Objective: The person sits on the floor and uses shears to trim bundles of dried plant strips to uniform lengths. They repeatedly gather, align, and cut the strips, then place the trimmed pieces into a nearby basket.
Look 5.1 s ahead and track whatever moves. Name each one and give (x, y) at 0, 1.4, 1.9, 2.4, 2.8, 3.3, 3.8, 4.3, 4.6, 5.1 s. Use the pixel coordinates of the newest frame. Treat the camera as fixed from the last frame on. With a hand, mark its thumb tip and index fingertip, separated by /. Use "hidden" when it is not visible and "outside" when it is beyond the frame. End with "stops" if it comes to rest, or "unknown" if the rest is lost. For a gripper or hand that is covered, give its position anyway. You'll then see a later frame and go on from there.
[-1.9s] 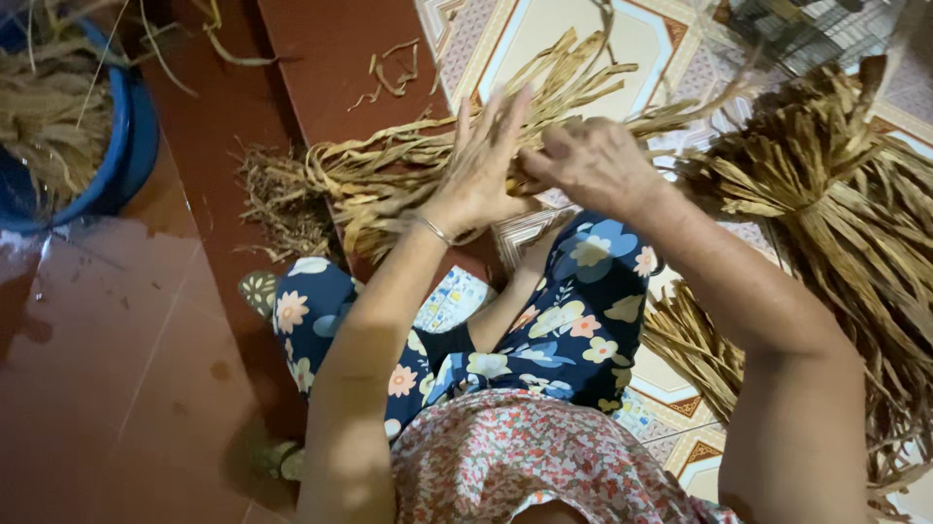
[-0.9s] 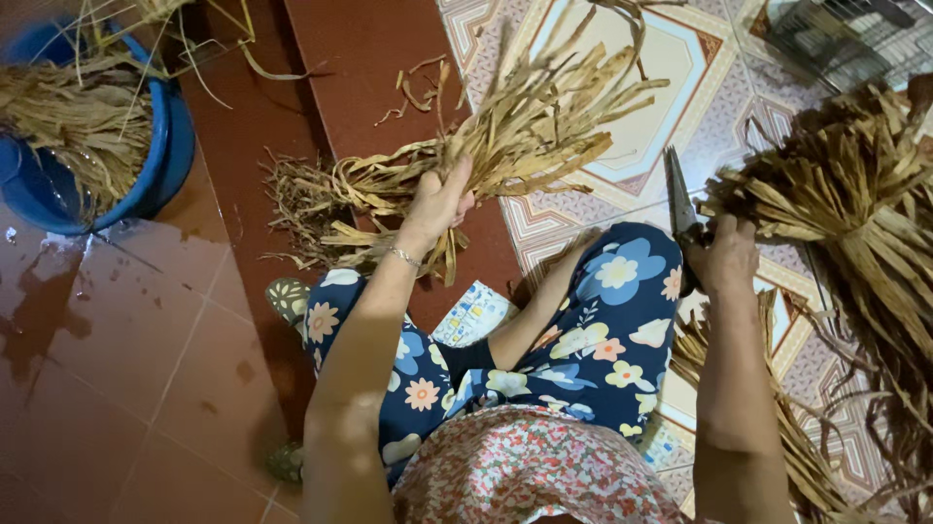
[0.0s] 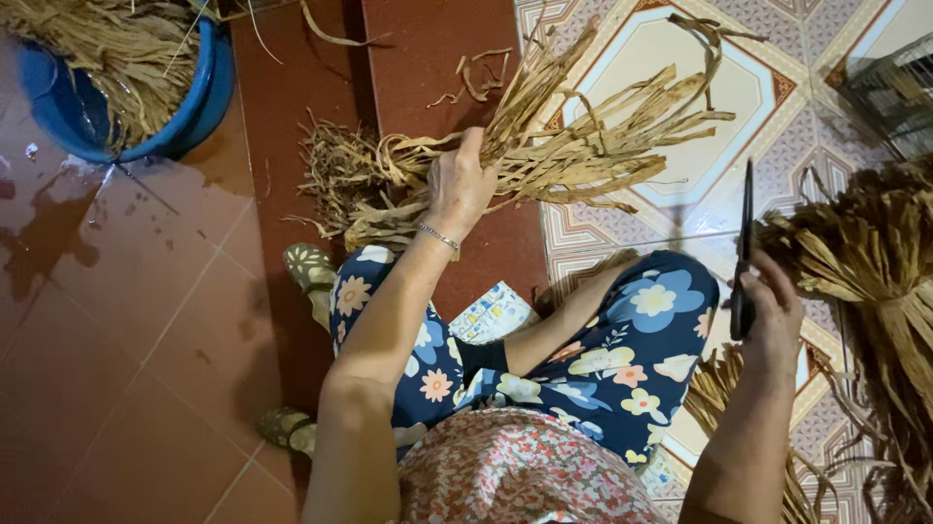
black-handled shears: (745, 262) (514, 200) (591, 167) (566, 167) (581, 170) (665, 140) (576, 164) (570, 170) (574, 170) (615, 155)
thick bundle of dried plant strips: (493, 138) (488, 137) (481, 135) (478, 131) (497, 140) (449, 107) (441, 113) (447, 114) (446, 119) (463, 137)
left hand: (497, 158)/(482, 138) (476, 164)/(467, 119) (489, 157)/(469, 129) (474, 158)/(459, 119) (462, 166)/(476, 122) (444, 144)/(444, 140) (429, 131)/(409, 143) (444, 141)/(446, 147) (446, 147)/(446, 155) (454, 172)/(453, 168)
right hand: (744, 281)/(754, 256) (507, 256)/(539, 183) (578, 189)/(580, 157) (536, 210)/(569, 147) (544, 206)/(570, 152) (621, 175)/(607, 139) (550, 191)/(560, 146) (546, 186)/(549, 180) (557, 201)/(553, 161) (592, 187)/(571, 156)

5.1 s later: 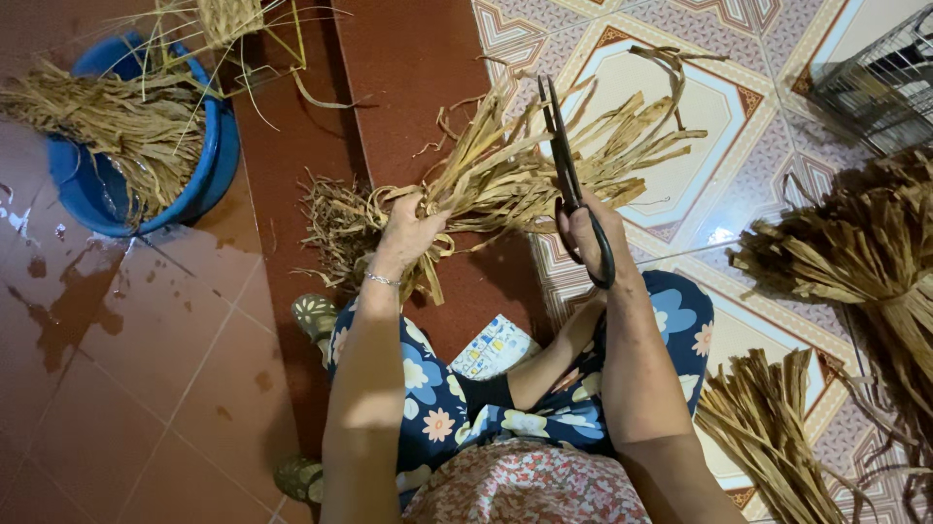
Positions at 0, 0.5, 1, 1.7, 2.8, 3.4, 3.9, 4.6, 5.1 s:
black-handled shears: (570, 186) (587, 184) (544, 211) (541, 209) (539, 206) (583, 188) (504, 230) (538, 205) (574, 187)
thick bundle of dried plant strips: (455, 178) (442, 173) (430, 164) (442, 167) (442, 185) (391, 164) (376, 169) (394, 175) (382, 166)
left hand: (450, 211)/(449, 207) (444, 191)/(442, 202) (423, 175)/(411, 187) (433, 187)/(440, 187) (435, 210)/(433, 227) (397, 178)/(408, 184) (381, 179)/(395, 177) (401, 193)/(401, 189) (390, 177)/(391, 189)
right hand: (576, 212)/(556, 185) (586, 197)/(563, 193) (529, 241)/(550, 199) (539, 222)/(540, 223) (577, 203)/(529, 247) (598, 209)/(562, 184) (536, 237)/(478, 245) (550, 227)/(517, 194) (576, 204)/(548, 197)

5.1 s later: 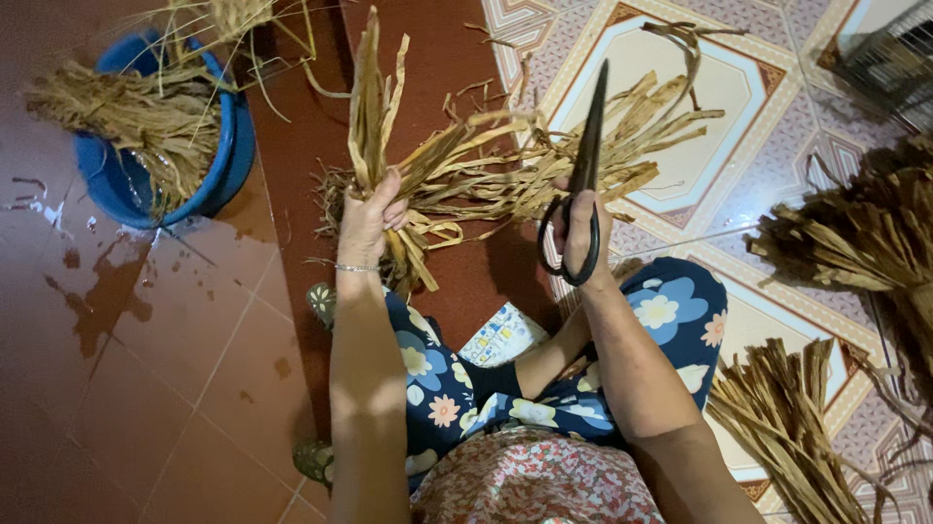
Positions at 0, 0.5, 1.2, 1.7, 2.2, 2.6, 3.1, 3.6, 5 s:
black-handled shears: (583, 178) (514, 218) (525, 208) (526, 215) (532, 217) (521, 216) (532, 211) (535, 209) (509, 249)
thick bundle of dried plant strips: (385, 157) (395, 159) (404, 165) (420, 169) (418, 170) (422, 177) (436, 184) (438, 178) (367, 154)
left hand: (393, 169)/(395, 180) (416, 169)/(412, 190) (426, 176)/(419, 184) (440, 184)/(416, 179) (404, 168)/(441, 169) (410, 169)/(460, 185) (433, 177)/(447, 181) (433, 168)/(453, 211) (401, 149)/(407, 171)
right hand: (584, 196)/(556, 188) (502, 244)/(516, 198) (511, 237)/(531, 201) (512, 236)/(527, 200) (514, 242)/(537, 194) (506, 245)/(527, 199) (517, 237)/(539, 195) (528, 227)/(537, 205) (492, 260)/(507, 234)

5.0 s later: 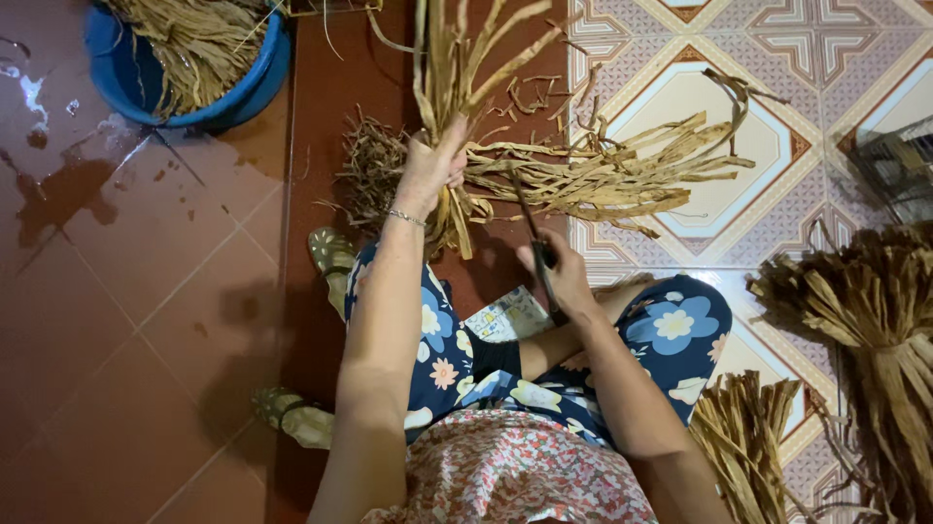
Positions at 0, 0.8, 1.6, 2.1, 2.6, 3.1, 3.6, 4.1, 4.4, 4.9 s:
black-handled shears: (536, 245) (536, 223) (508, 255) (526, 281) (526, 281) (526, 281) (526, 281) (498, 284) (501, 277) (531, 259)
thick bundle of dried plant strips: (446, 114) (468, 119) (416, 132) (743, 272) (792, 507) (778, 475) (757, 450) stops
loose bundle of long dried plant strips: (583, 178) (583, 178) (583, 178) (583, 178) (583, 178) (583, 178) (572, 172) (572, 181) (569, 179) (456, 152)
left hand: (463, 120)/(460, 143) (490, 150)/(483, 151) (419, 73)/(438, 84) (661, 303)/(693, 184) (591, 211)/(594, 189) (535, 171)/(536, 157) (522, 196)/(518, 149) (524, 223)/(534, 150) (527, 209)/(534, 174) (387, 171)/(384, 166)
right hand: (518, 252)/(534, 230) (537, 234)/(528, 250) (502, 268)/(528, 224) (669, 237)/(663, 231) outside outside (640, 344)/(646, 333) (515, 287)/(517, 274) (513, 284)/(516, 274) (544, 280)/(552, 252)

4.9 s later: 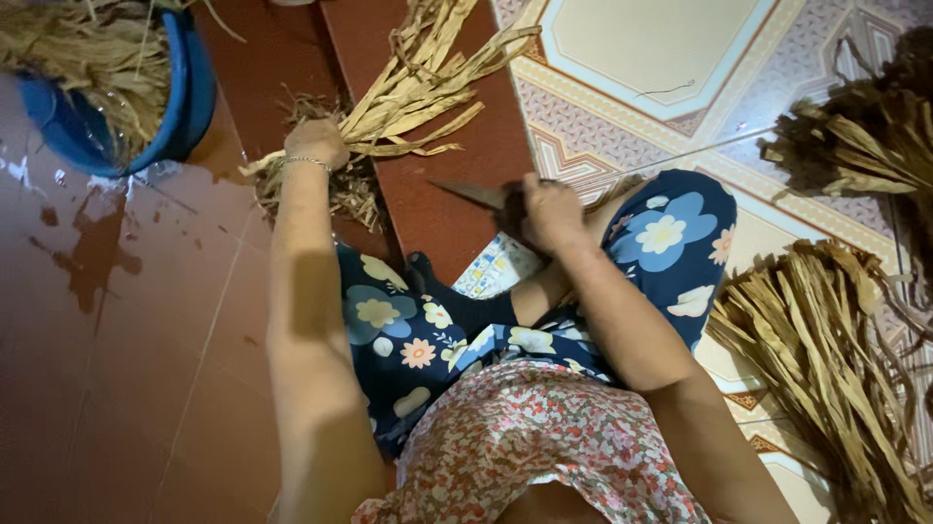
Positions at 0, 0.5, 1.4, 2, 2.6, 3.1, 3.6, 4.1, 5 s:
black-handled shears: (506, 204) (550, 141) (636, 67) (643, 53) stops
loose bundle of long dried plant strips: (382, 114) (314, 67) (447, 121) (482, 112) (484, 116) (513, 116) (501, 126) (499, 116) (504, 109)
left hand: (336, 152)/(333, 146) (292, 117)/(289, 104) (434, 158)/(423, 118) (486, 90)/(478, 91) (476, 107)/(474, 106) (495, 115)/(488, 114) (511, 142)/(505, 143) (470, 96)/(456, 81) (521, 148)/(519, 142)
right hand: (533, 218)/(533, 186) (565, 158)/(577, 134) (653, 100)/(659, 81) (586, 77)/(589, 80) (647, 69)/(621, 84) (581, 76)/(578, 85) (562, 91)/(546, 92) (590, 73)/(571, 91) (570, 69)/(547, 81)

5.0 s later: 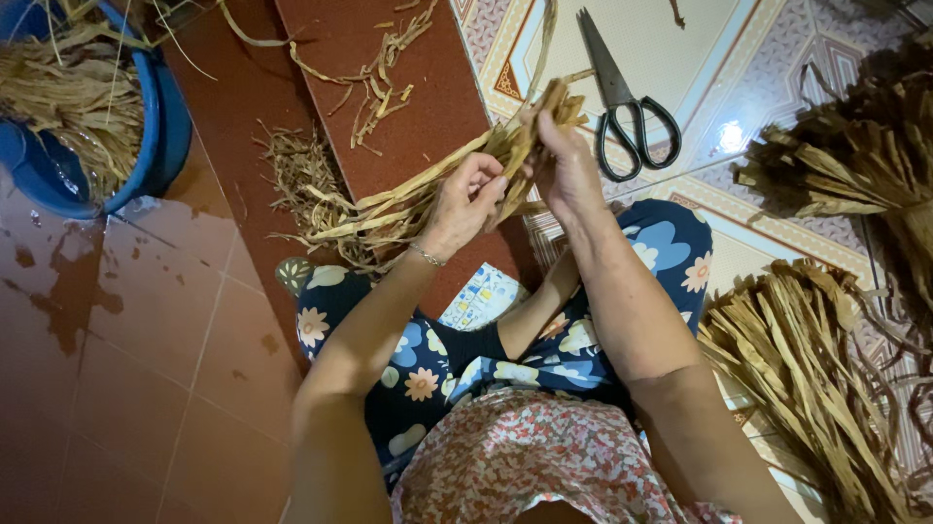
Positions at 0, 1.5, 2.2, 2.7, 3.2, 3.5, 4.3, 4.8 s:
loose bundle of long dried plant strips: (474, 167) (520, 216) (523, 213) (522, 215) (542, 198) (552, 200) (524, 179) (518, 177)
left hand: (501, 183)/(499, 177) (452, 141)/(459, 132) (425, 152)/(418, 137) (464, 145)/(469, 147) (493, 127)/(482, 114) (499, 112)/(494, 111) (427, 205)/(429, 206) (413, 209)/(414, 206)
right hand: (543, 110)/(522, 120) (558, 108)/(530, 120) (570, 98)/(559, 105) (542, 107)/(523, 113) (621, 80)/(599, 98) (584, 102)/(590, 108) (598, 88)/(599, 78) (674, 70)/(660, 64)

